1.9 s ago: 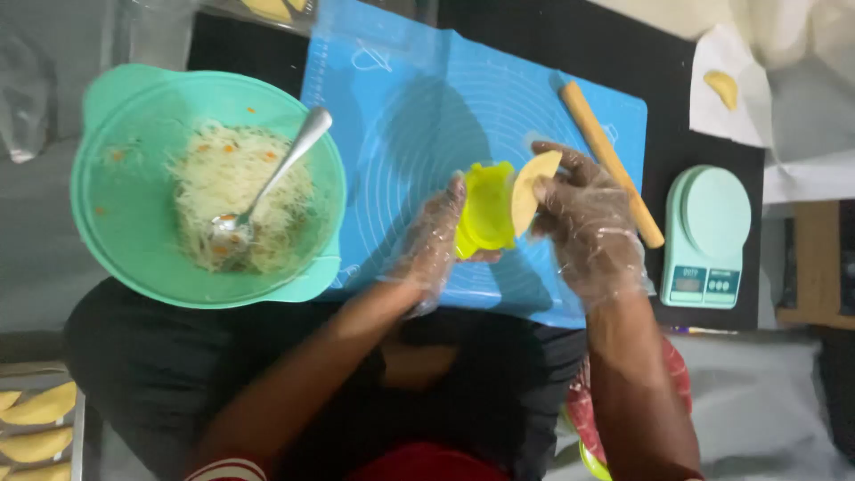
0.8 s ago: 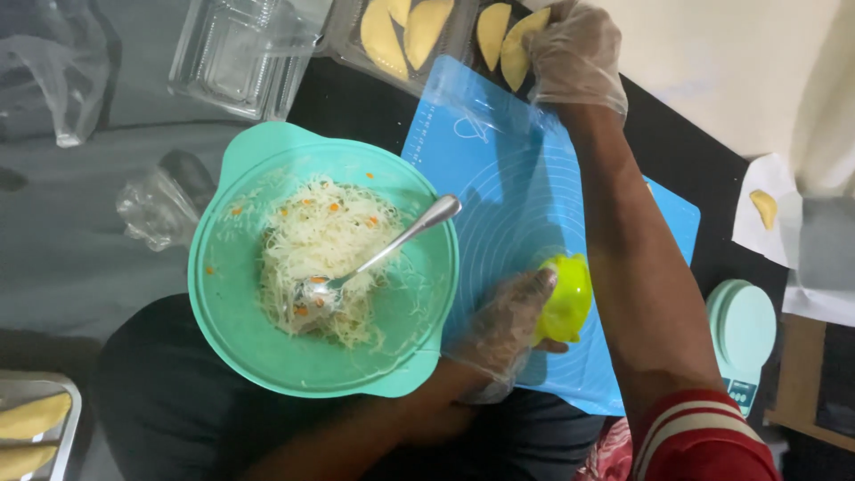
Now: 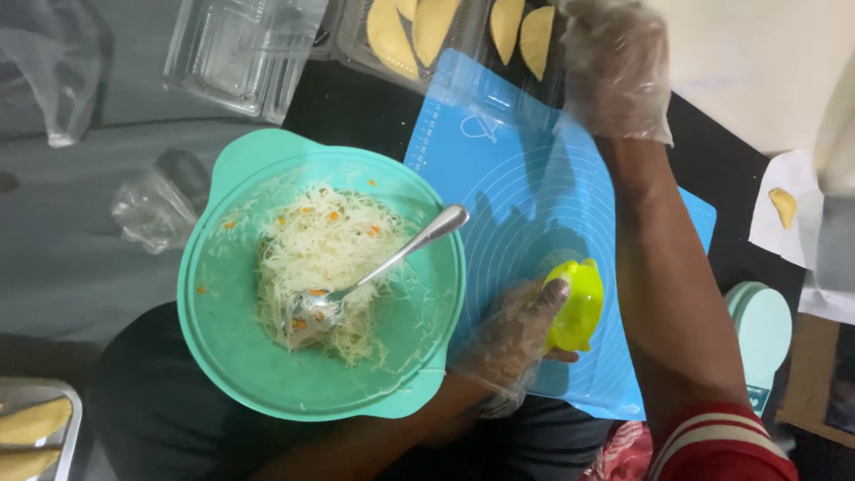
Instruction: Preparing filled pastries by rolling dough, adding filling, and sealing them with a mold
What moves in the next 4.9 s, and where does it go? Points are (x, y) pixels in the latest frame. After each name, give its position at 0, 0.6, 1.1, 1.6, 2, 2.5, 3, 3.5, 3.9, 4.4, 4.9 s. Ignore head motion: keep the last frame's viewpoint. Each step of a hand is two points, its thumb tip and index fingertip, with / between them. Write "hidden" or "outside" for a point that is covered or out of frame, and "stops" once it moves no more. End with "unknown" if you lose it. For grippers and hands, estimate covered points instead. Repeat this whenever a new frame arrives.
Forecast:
lime green pastry mold: (573, 306) (571, 304) (569, 299) (523, 242) (481, 206) (484, 196) (461, 196) (467, 188) stops
red striped cloth: (623, 454) (623, 454) (623, 454) (623, 454) (623, 454) (623, 454) (623, 454) (623, 454) (623, 454) outside outside
left hand: (564, 282)/(572, 286) (575, 288)/(568, 285) (597, 313)/(559, 279) (504, 281)/(471, 226) (524, 324)/(465, 253) (533, 354)/(484, 287) (522, 340)/(476, 286) (615, 429)/(633, 395) outside (635, 480)/(679, 445) outside/(634, 476)
right hand: (593, 21)/(559, 16) (604, 67)/(631, 24) (598, 288)/(609, 260) (559, 254)/(602, 217) (501, 216)/(515, 183) (520, 205)/(543, 167) (469, 243)/(474, 212) (777, 456)/(725, 379) outside outside (587, 479)/outside

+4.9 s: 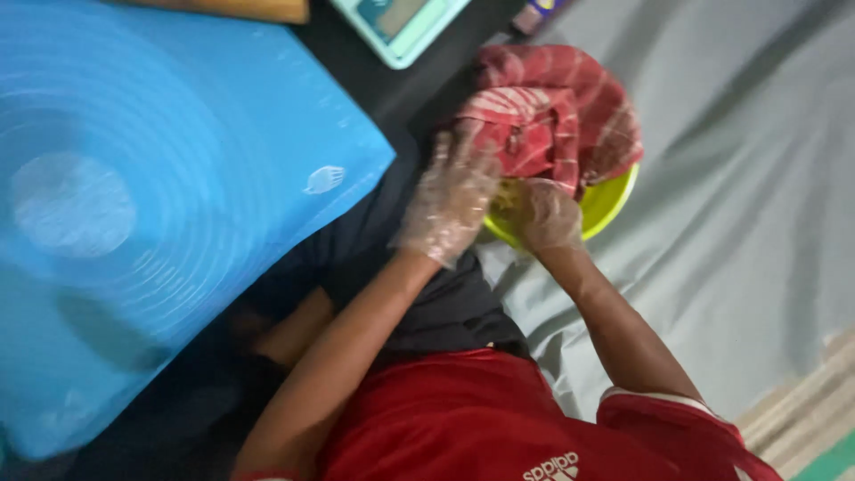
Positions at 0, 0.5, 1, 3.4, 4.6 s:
red striped cloth: (557, 118) (541, 130) stops
wooden rolling pin: (220, 7) (220, 7) (220, 7) (220, 7) (109, 36)
left hand: (486, 191)/(498, 166) (504, 180)/(503, 187) (513, 165)/(518, 173) (506, 212)/(500, 186) (206, 49)/(217, 65)
right hand: (500, 198)/(522, 191) (518, 195)/(538, 187) (536, 206)/(541, 211) (564, 94)/(570, 149) outside

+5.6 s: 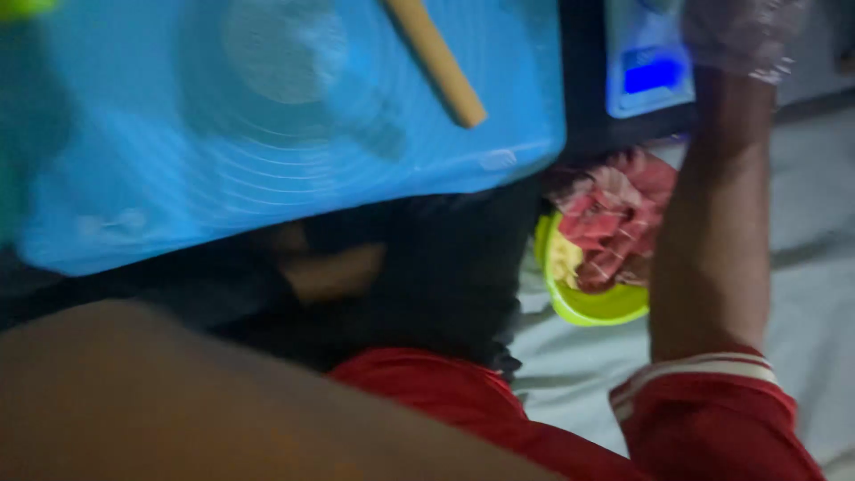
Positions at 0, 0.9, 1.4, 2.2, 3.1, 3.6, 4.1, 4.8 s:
small scrap of yellow dough: hidden hidden hidden hidden (620, 356) outside outside outside
left hand: (420, 147)/(430, 128) (488, 19)/outside outside/(533, 16) (577, 248)/(576, 246) (579, 253)/(577, 242) (530, 276)/(534, 269) (572, 279)/(579, 278) (590, 271)/(594, 274)

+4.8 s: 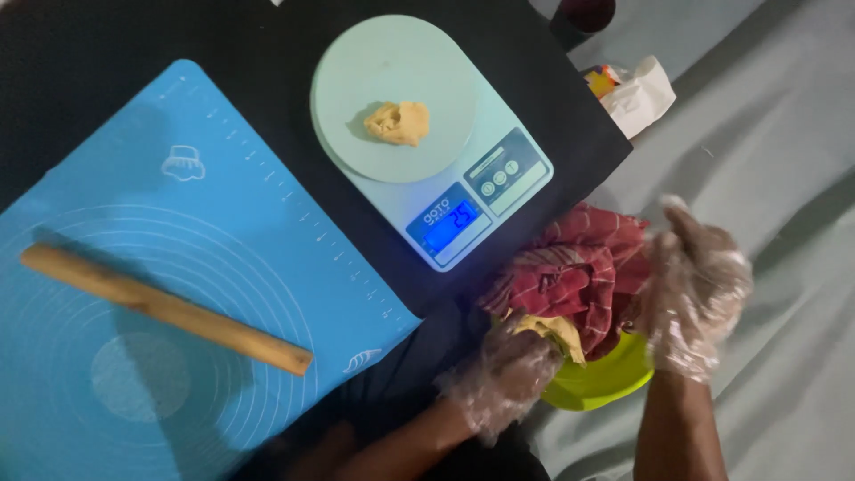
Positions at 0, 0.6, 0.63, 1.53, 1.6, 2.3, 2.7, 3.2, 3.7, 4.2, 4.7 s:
wooden rolling pin: (167, 309) (196, 253) (202, 245) (325, 131) stops
small lump of yellow dough: (397, 123) (403, 116) (405, 128) hidden hidden hidden (133, 321) (52, 360) (84, 324) (109, 318) (133, 300)
left hand: (541, 369)/(551, 365) (295, 319)/(242, 266) (299, 319)/(252, 259) (72, 391)/(24, 391) (65, 397)/(27, 387) (91, 420)/(51, 402) (105, 415)/(84, 408) (80, 420)/(69, 403) (65, 380)/(51, 344) (53, 349)/(37, 351) (70, 345)/(56, 347)
right hand: (664, 229)/(663, 212) (384, 138)/(387, 99) (380, 141)/(382, 99) (166, 291)/(128, 289) (147, 290)/(129, 285) (65, 353)/(81, 314) (97, 370)/(91, 343) outside/(49, 403) (31, 363)/(28, 350) (54, 350)/(71, 339) (80, 302)/(101, 288)

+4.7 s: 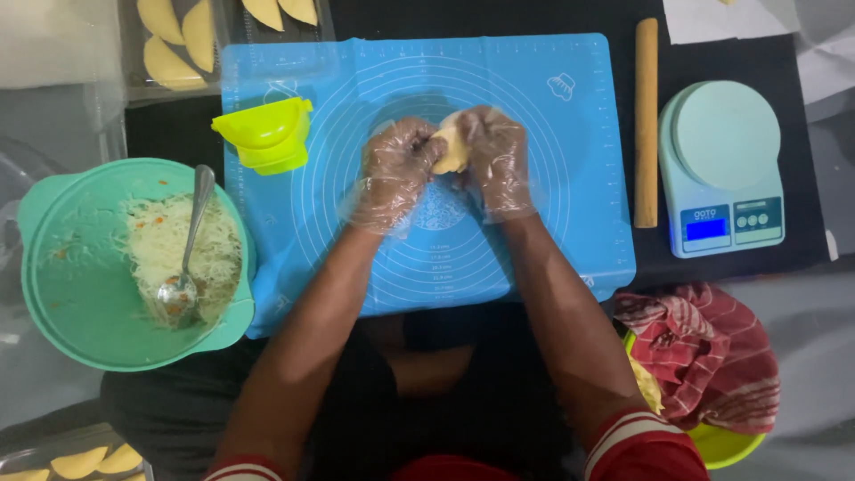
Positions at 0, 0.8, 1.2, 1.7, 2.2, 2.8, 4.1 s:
small lump of yellow dough: (452, 143) (452, 141) (438, 144) (439, 141) (487, 121) stops
left hand: (444, 135)/(440, 130) (475, 148)/(457, 118) (443, 127)/(435, 123) (438, 124)/(434, 120) (510, 238)/(497, 162) (499, 222)/(510, 187) (504, 155)/(489, 117)
right hand: (463, 116)/(460, 119) (464, 140)/(454, 130) (441, 137)/(442, 118) (428, 144)/(443, 102) (474, 106)/(544, 57) (503, 104)/(568, 65) (492, 112)/(583, 58)

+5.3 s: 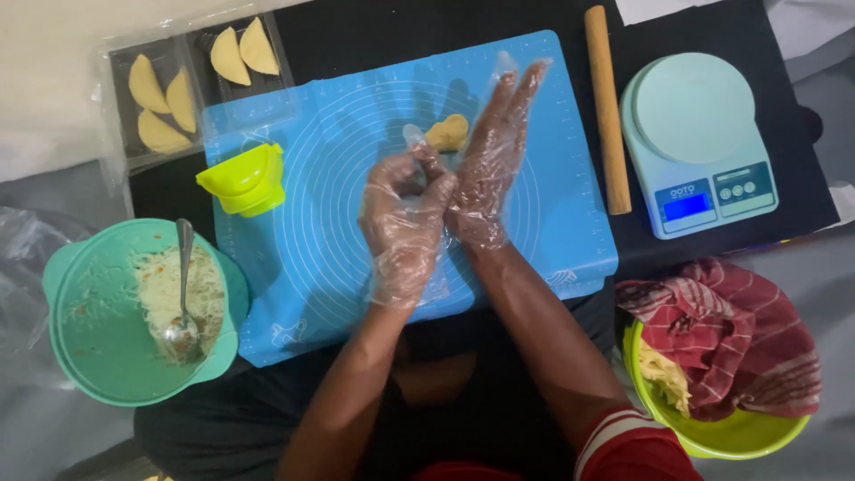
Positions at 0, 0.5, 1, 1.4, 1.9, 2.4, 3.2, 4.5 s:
small lump of yellow dough: (446, 132) (446, 132) (446, 132) (446, 132) (440, 138) (446, 135) (423, 149) (404, 138)
left hand: (451, 171)/(424, 159) (446, 190)/(443, 208) (453, 213)/(448, 226) (461, 206)/(448, 228) (474, 214)/(461, 233) (423, 143)/(416, 123) (411, 138)/(406, 133) (383, 127)/(391, 134)
right hand: (414, 149)/(513, 73) (445, 128)/(487, 99) (432, 130)/(504, 76) (445, 124)/(446, 111) (445, 109)/(452, 107) (436, 138)/(453, 122) (395, 154)/(419, 106) (385, 164)/(407, 99)

